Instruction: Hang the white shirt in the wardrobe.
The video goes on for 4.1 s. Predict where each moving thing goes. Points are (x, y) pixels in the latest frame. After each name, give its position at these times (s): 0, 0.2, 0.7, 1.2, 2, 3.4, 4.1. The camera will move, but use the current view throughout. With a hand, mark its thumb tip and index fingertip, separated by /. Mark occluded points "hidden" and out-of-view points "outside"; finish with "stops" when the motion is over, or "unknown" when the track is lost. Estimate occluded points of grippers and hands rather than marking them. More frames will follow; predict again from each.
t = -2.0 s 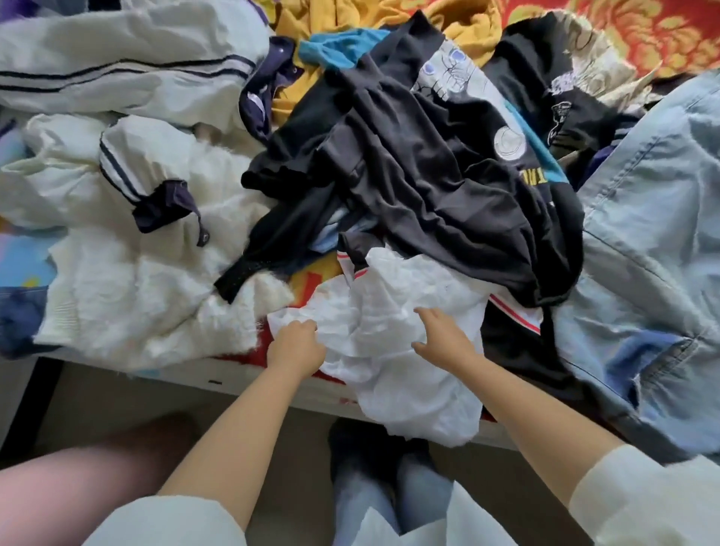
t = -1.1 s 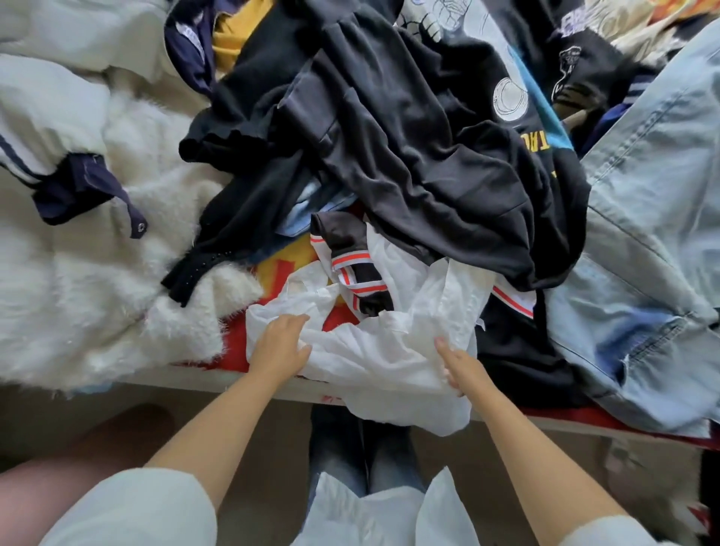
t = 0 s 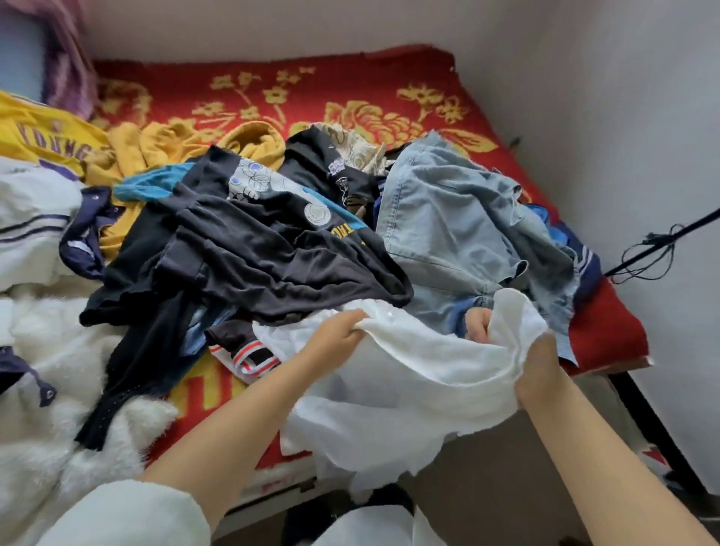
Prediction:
white shirt: (399, 388) (435, 399) (505, 506) hidden hidden hidden hidden
left hand: (368, 325)/(371, 334) (371, 324)/(350, 337) outside/(317, 510) unknown
right hand: (484, 306)/(457, 338) (491, 313)/(493, 338) (516, 249)/(506, 231) unknown

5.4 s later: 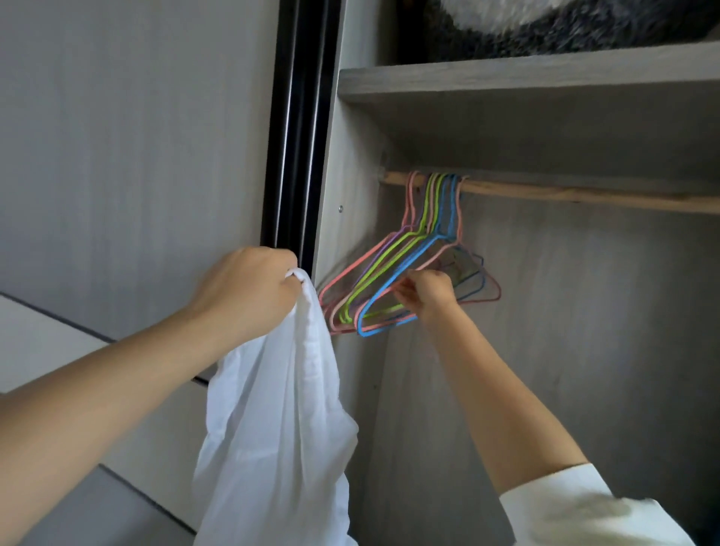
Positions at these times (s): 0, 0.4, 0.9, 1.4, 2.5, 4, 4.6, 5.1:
white shirt: (281, 433) (318, 449) (341, 433) (343, 469) outside hidden hidden hidden
pale pink hanger: (444, 270) (444, 271) (480, 284) (513, 283) outside hidden hidden outside
left hand: (284, 258)/(274, 284) (333, 355)/(383, 340) (346, 338)/(369, 339) (346, 321)/(362, 310) outside unknown
right hand: (404, 280)/(404, 275) (411, 276)/(413, 282) (457, 292)/(446, 287) (513, 291)/(508, 307) outside unknown

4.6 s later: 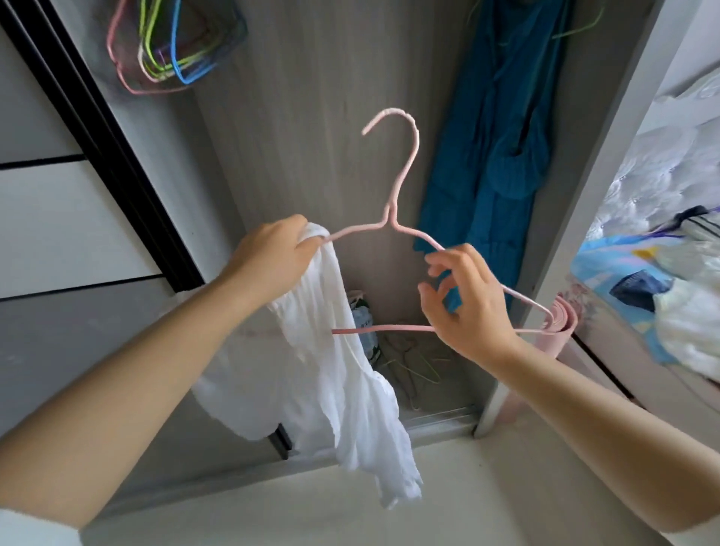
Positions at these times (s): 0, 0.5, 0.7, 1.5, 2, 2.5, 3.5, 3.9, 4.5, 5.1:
white shirt: (321, 371) (280, 406) (302, 424) (322, 386) (363, 349) (406, 332) (396, 317) (438, 195) (483, 69) (497, 70)
pale pink hanger: (388, 270) (332, 260) (305, 297) (341, 305) (347, 249) (377, 253) (378, 180) outside outside outside
left hand: (316, 225)/(296, 246) (238, 229)/(246, 247) (223, 271)/(219, 289) (271, 237)/(251, 252) (268, 221)/(281, 220) (248, 187)/(244, 208) (341, 143)/(311, 170) (353, 49)/(323, 24) outside outside
right hand: (422, 280)/(420, 262) (352, 374)/(361, 380) (377, 365)/(392, 371) (433, 305)/(430, 285) (432, 258)/(438, 220) (451, 232)/(468, 242) (507, 192)/(543, 214) (589, 46)/(581, 78) outside outside

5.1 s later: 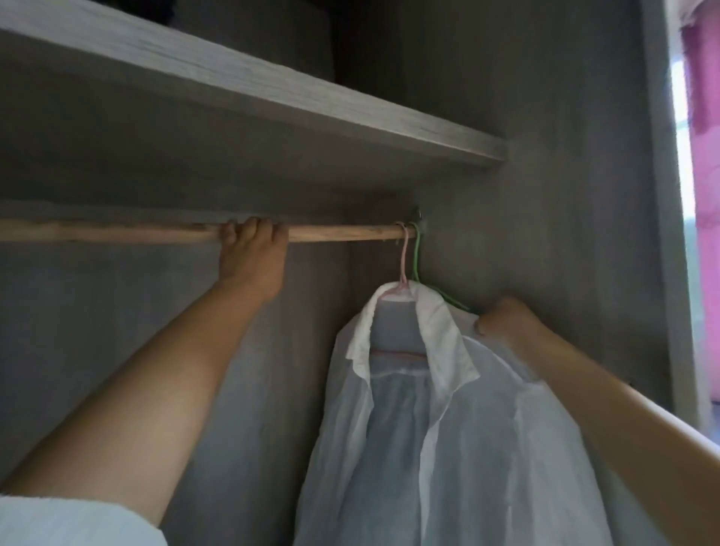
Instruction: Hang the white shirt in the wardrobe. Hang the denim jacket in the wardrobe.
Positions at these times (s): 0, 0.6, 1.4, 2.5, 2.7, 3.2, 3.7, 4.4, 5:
white shirt: (439, 433) (439, 505) hidden hidden hidden hidden hidden hidden hidden
left hand: (278, 262)/(279, 217) (329, 325)/(325, 296) outside outside outside outside unknown
right hand: (484, 327)/(489, 328) (466, 351)/(480, 326) unknown

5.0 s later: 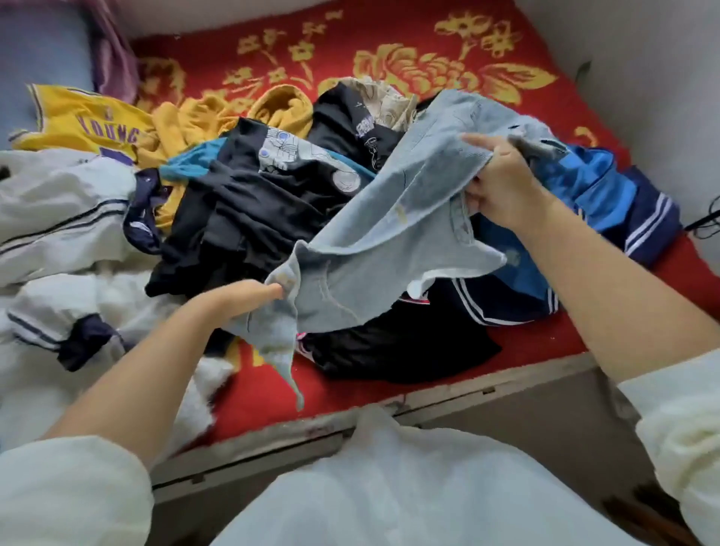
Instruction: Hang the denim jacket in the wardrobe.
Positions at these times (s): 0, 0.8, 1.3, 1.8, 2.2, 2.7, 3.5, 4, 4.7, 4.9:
light blue denim jacket: (388, 225) (358, 232) (364, 228) (379, 214) (444, 226) (400, 239) hidden hidden hidden hidden
left hand: (286, 298)/(276, 319) (290, 315)/(291, 320) (314, 310)/(315, 300) (409, 297)/(384, 240) (475, 254)/(474, 236) (418, 204)/(387, 240) unknown
right hand: (448, 160)/(439, 160) (426, 274)/(424, 273) (394, 262)/(390, 257) (477, 188)/(456, 191) (611, 179)/(588, 170) (514, 180)/(508, 110) unknown

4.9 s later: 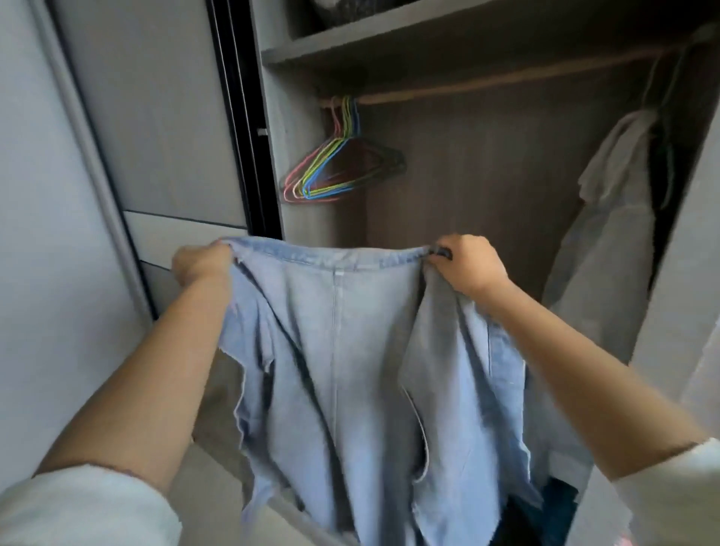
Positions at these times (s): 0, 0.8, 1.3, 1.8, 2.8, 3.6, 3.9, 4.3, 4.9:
light blue denim jacket: (371, 383) (278, 252) (252, 244) (259, 246) (282, 315) (277, 441) (271, 450) (272, 443) (273, 384)
blue hanger: (349, 163) (349, 163) (347, 164) (371, 167) (389, 315) (458, 471) (421, 492) (356, 448) (346, 381)
left hand: (229, 252)/(214, 258) (265, 170)/(263, 164) (270, 181)/(255, 187) (270, 187)/(254, 191) (311, 238)/(304, 233) (317, 297)/(302, 286) (333, 308)/(315, 298) (332, 317)/(298, 323) (291, 334)/(302, 274)
right hand: (428, 253)/(438, 267) (354, 210)/(352, 217) (332, 151)/(339, 161) (368, 149)/(362, 161) (404, 319)/(404, 322) (462, 411)/(459, 453) (421, 437)/(425, 482) (359, 381)/(337, 408) (354, 334)/(338, 364)

